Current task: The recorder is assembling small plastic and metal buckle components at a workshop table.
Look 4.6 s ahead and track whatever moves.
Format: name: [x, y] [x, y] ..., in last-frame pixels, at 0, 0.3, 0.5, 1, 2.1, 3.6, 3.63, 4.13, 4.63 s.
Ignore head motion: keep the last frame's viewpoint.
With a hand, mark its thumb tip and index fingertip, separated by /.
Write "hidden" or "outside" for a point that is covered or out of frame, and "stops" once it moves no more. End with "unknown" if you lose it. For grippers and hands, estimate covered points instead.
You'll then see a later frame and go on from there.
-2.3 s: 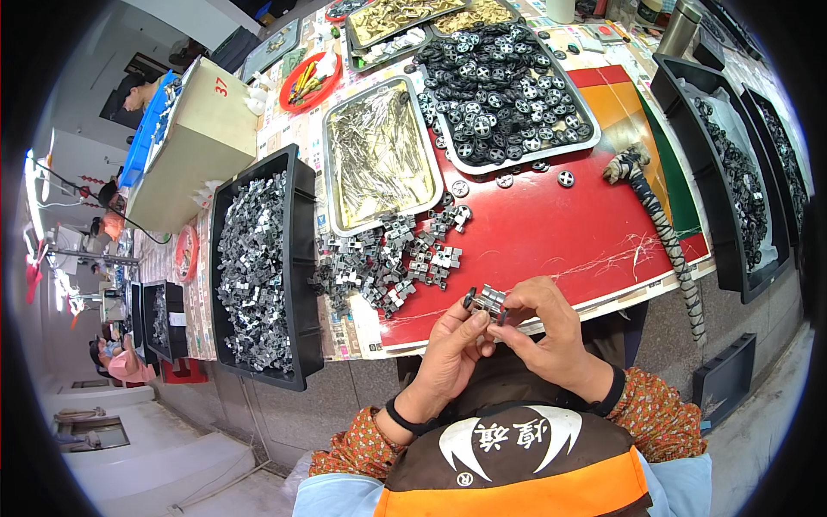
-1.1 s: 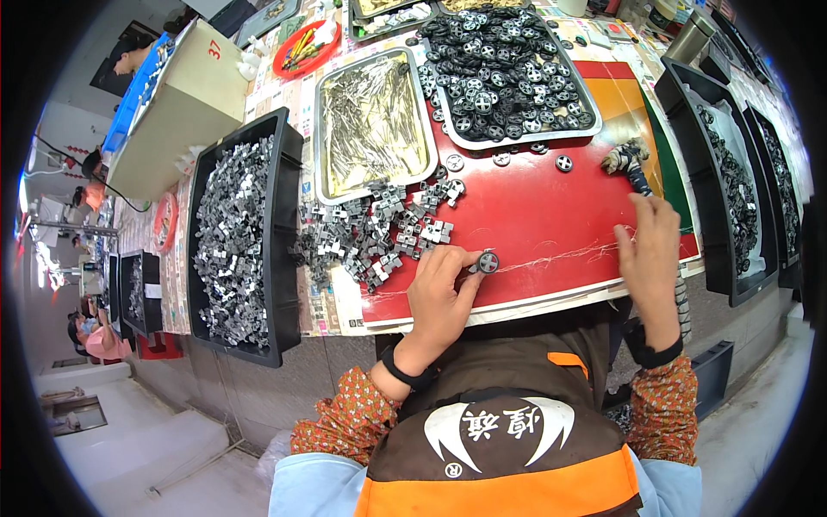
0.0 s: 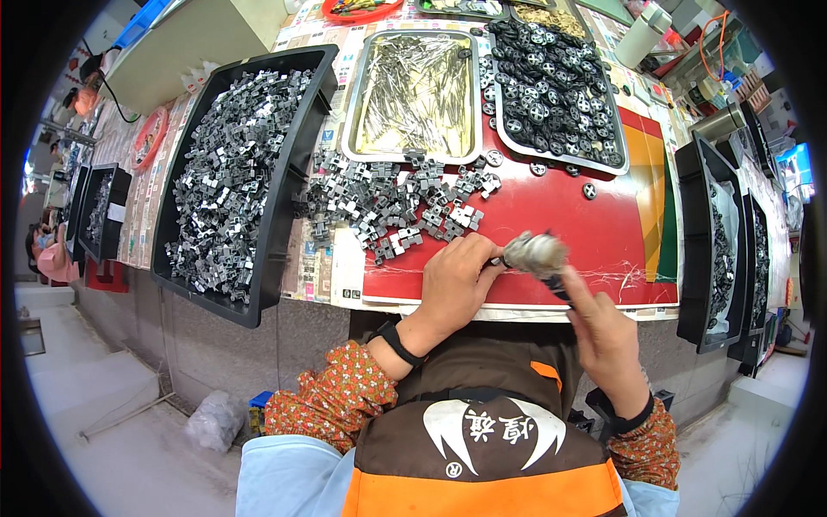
grey plastic block with two wheels: [498, 261] [508, 259] [497, 262] [502, 262] [518, 289] [502, 285] [502, 285] [580, 268] [567, 294]
cloth-wrapped hammer: [550, 274] [587, 279] [548, 269] [559, 277] [649, 263] stops
left hand: [500, 264]/[496, 254] [501, 267]/[495, 257] [497, 266]/[493, 256] [497, 268]/[493, 255] [515, 299]/[508, 286] [492, 293]/[499, 281] [493, 293]/[498, 281] [509, 307]/[517, 284] [523, 307]/[526, 256]
right hand: [576, 314]/[576, 268] [584, 312]/[592, 267] [569, 311]/[562, 264] [571, 314]/[574, 267] [539, 324]/[531, 288] [505, 318]/[534, 295] [506, 318]/[534, 296] [588, 295]/[610, 269] [575, 320]/[593, 287]

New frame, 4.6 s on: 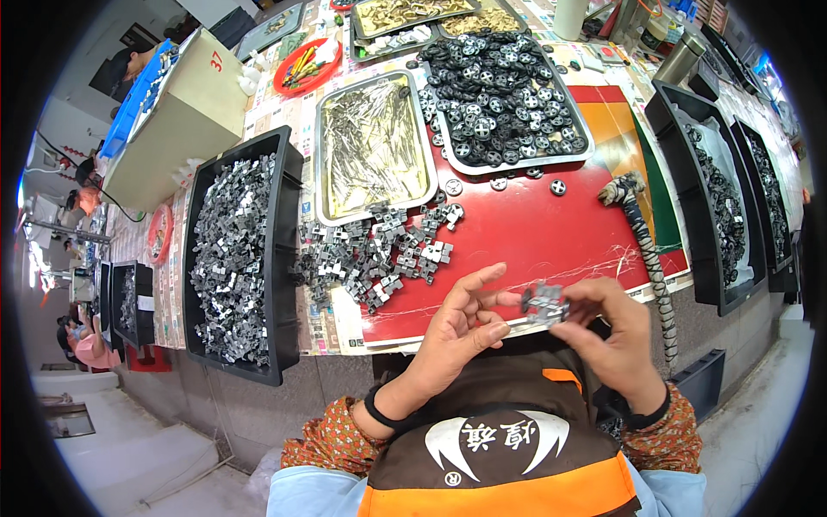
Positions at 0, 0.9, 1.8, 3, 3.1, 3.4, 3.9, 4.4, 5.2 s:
grey plastic block with two wheels: [545, 304] [489, 329] [671, 219] hidden hidden hidden hidden hidden hidden
grey plastic block: hidden hidden hidden [395, 248] [386, 247] [384, 257] [382, 264] [395, 269] [446, 299]
thin metal axle pin: hidden hidden hidden hidden hidden hidden hidden [415, 253] [460, 308]
left hand: [502, 326]/[501, 275] [479, 339]/[479, 307] [469, 330]/[467, 298] [381, 254]/[392, 244] [370, 251]/[386, 243] [374, 261]/[392, 247] [380, 278]/[391, 254] [386, 282]/[407, 267] [445, 313]/[452, 293]
right hand: [559, 327]/[571, 290] [497, 352]/[511, 329] [681, 247]/[694, 223] [421, 187]/[428, 184] [422, 188]/[429, 185] [418, 189]/[425, 184] [425, 182]/[430, 178] [435, 257]/[435, 249] [463, 308]/[464, 311]

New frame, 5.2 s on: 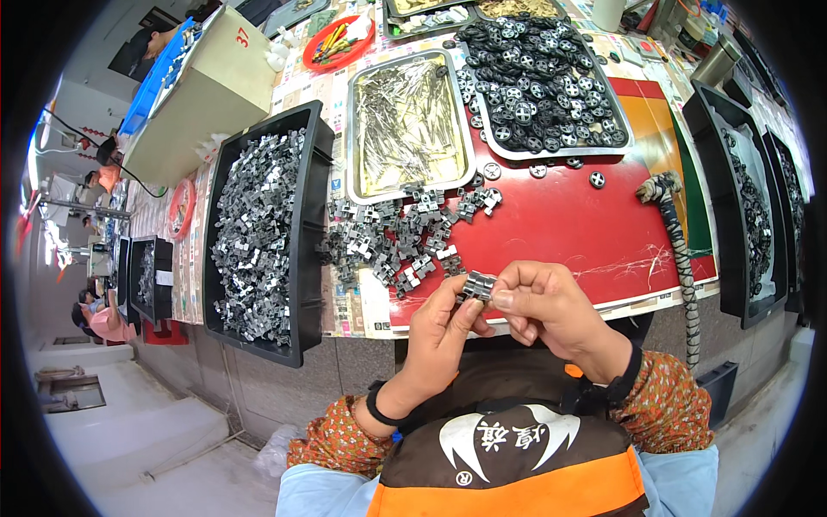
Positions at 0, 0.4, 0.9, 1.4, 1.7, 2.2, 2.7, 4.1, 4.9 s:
grey plastic block: [478, 287] [486, 285] [493, 292] [497, 298] [507, 304] [505, 279] [497, 270] [511, 259] [519, 264]
thin metal axle pin: [492, 297] [496, 298] [504, 307] [511, 312] [509, 314] [504, 289] [496, 278] hidden hidden
black and silver wheel: [597, 180] [597, 180] [597, 180] [597, 180] [597, 180] [597, 180] hidden [520, 267] [523, 269]
left hand: [477, 302]/[484, 281] [481, 298]/[492, 280] [488, 304]/[494, 301] [492, 311]/[496, 305] [502, 315]/[506, 314] [502, 290]/[507, 278] [491, 278]/[495, 274] [506, 268]/[503, 257] [516, 273]/[514, 262]
right hand: [496, 298]/[496, 301] [507, 301]/[508, 300] [515, 311]/[516, 310] [522, 314]/[525, 315] [519, 315]/[521, 318] [594, 209]/[594, 202] [587, 191]/[592, 186] [541, 270]/[541, 262] [563, 192]/[561, 186]

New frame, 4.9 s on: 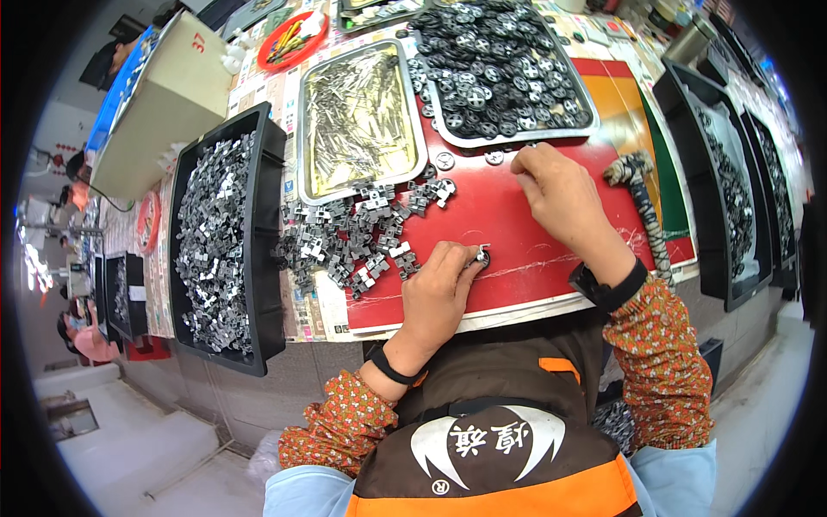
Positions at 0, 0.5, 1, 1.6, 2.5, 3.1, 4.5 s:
cloth-wrapped hammer: [651, 226] [651, 226] [651, 226] [651, 226] [651, 226] [651, 226] [587, 278]
grey plastic block: [479, 256] [485, 254] [486, 251] [493, 248] [496, 250] [494, 252] [488, 254]
black and silver wheel: [495, 156] [507, 178] [494, 210] [486, 247] [486, 252] stops
left hand: [477, 265]/[473, 254] [486, 263]/[480, 253] stops
right hand: [523, 177]/[521, 171] [519, 184]/[512, 169] [508, 216]/[511, 200] [510, 248]/[504, 238] [512, 264]/[495, 244] [574, 231]/[566, 206] [584, 295]/[577, 259]

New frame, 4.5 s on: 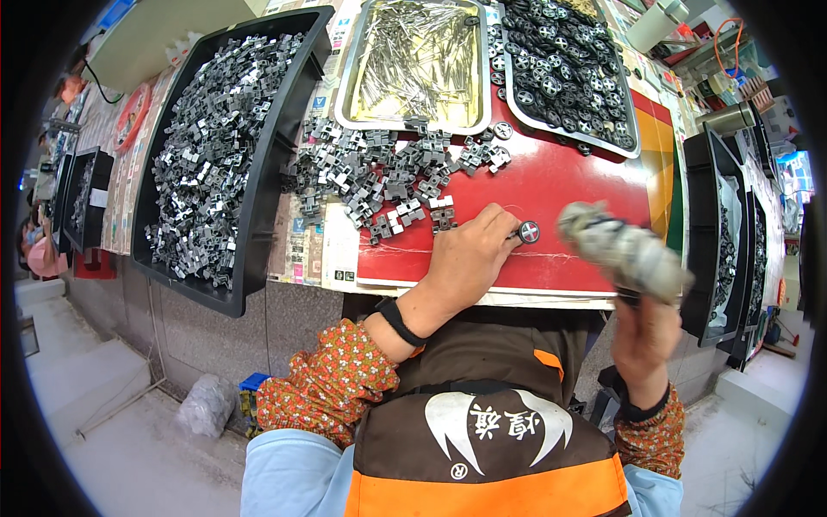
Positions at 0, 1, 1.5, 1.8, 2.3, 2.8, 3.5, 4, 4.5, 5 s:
cloth-wrapped hammer: [629, 278] [585, 259] [653, 235] [645, 230] [650, 252] stops
grey plastic block: [519, 234] [516, 234] [508, 220] [486, 228] [508, 244] [506, 253] [502, 252] [710, 237] hidden hidden
black and silver wheel: hidden hidden [489, 212] [477, 218] [487, 233] [486, 251] [481, 243] hidden hidden hidden
black and silver wheel: [529, 233] [525, 233] [520, 232] [494, 235] [516, 260] [524, 268] [516, 268] hidden hidden hidden
left hand: [518, 242]/[513, 232] [515, 242]/[513, 230] [500, 230]/[504, 231] [470, 234]/[494, 238] [495, 251]/[500, 251] [498, 264]/[492, 256] [491, 258]/[491, 255] [472, 279]/[475, 248] [348, 324]/[359, 323] [299, 408]/[312, 407]
right hand: [615, 294]/[633, 258] [587, 284]/[601, 235] [649, 242]/[660, 204] [642, 240]/[651, 204] [528, 297]/[551, 245] [517, 286]/[535, 254] [513, 285]/[525, 264] [707, 258]/[721, 251] [647, 388]/[643, 397] [557, 376]/[551, 388]

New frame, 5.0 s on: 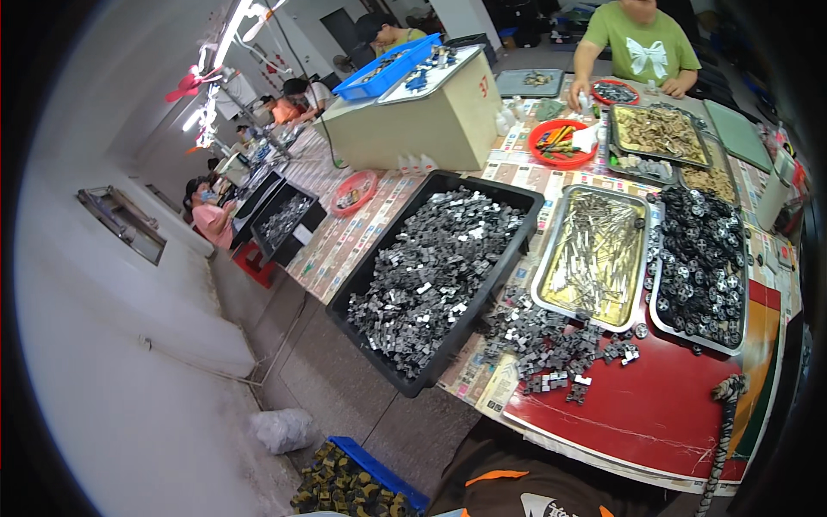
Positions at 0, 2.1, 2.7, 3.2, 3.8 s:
left hand: [386, 476]/[396, 482] outside outside outside outside
right hand: outside [596, 513]/[597, 516] outside [641, 444]/[642, 434] [617, 306]/[625, 308]

